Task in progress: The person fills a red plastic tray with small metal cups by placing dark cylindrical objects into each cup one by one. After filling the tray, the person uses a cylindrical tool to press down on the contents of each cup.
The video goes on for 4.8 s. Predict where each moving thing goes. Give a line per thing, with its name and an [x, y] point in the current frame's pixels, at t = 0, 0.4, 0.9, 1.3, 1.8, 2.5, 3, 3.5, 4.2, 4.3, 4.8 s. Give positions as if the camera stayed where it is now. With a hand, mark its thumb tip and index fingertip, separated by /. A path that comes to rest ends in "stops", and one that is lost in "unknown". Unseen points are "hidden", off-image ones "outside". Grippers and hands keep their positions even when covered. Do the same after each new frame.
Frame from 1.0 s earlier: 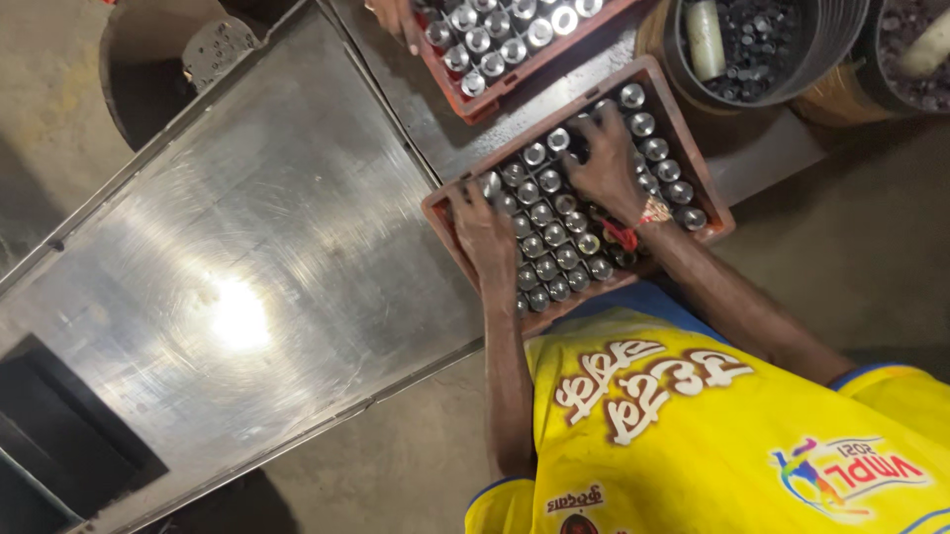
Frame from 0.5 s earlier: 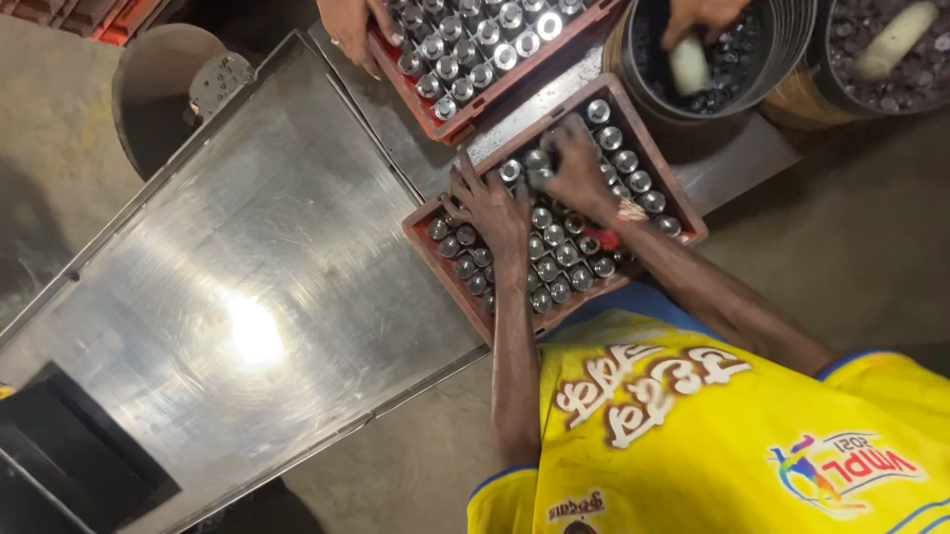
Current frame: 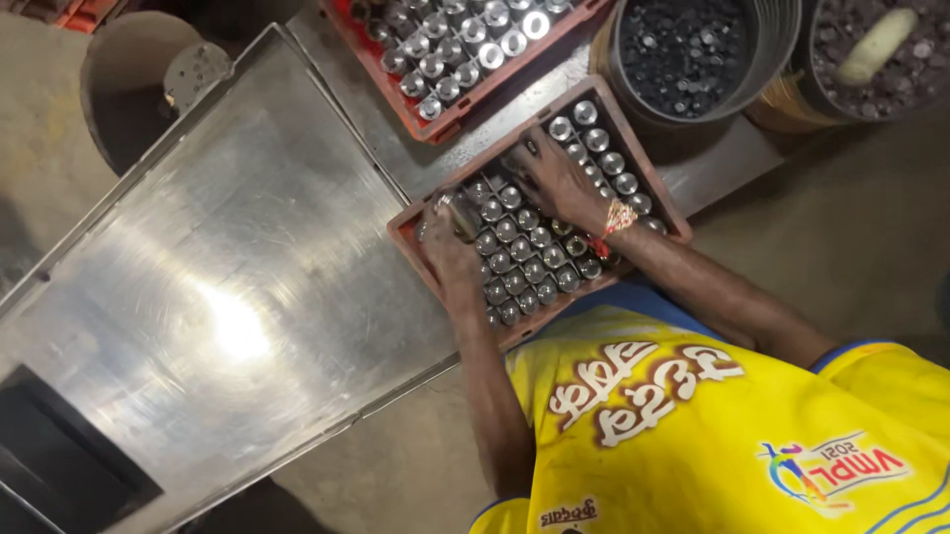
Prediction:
small shiny metal cup: hidden [579, 115] [597, 159] [552, 141] [557, 139] [557, 139] [557, 139] [557, 139] [561, 137] [563, 135] [585, 137]
small shiny metal cup: [460, 218] [476, 191] [481, 184] [486, 178] [533, 148] [528, 159] [531, 163] [532, 163] [530, 163] [532, 151] [525, 152]
left hand: [460, 199]/[447, 185] [496, 196]/[484, 175] [516, 143]/[546, 127] [516, 174]/[498, 150] [540, 163]/[533, 130] [538, 166]/[525, 151] [543, 167]/[528, 148] [550, 162]/[535, 143] [542, 172]/[533, 152] [546, 162]/[534, 142] [425, 219]/[387, 228]
right hand: [521, 182]/[517, 149] [556, 150]/[568, 120] [597, 165]/[607, 136] [562, 160]/[568, 125] [627, 118]/[627, 101] [566, 148]/[584, 111] [558, 152]/[586, 128] [554, 156]/[578, 125] [552, 148]/[574, 119] [551, 145]/[570, 109] [577, 153]/[598, 118]

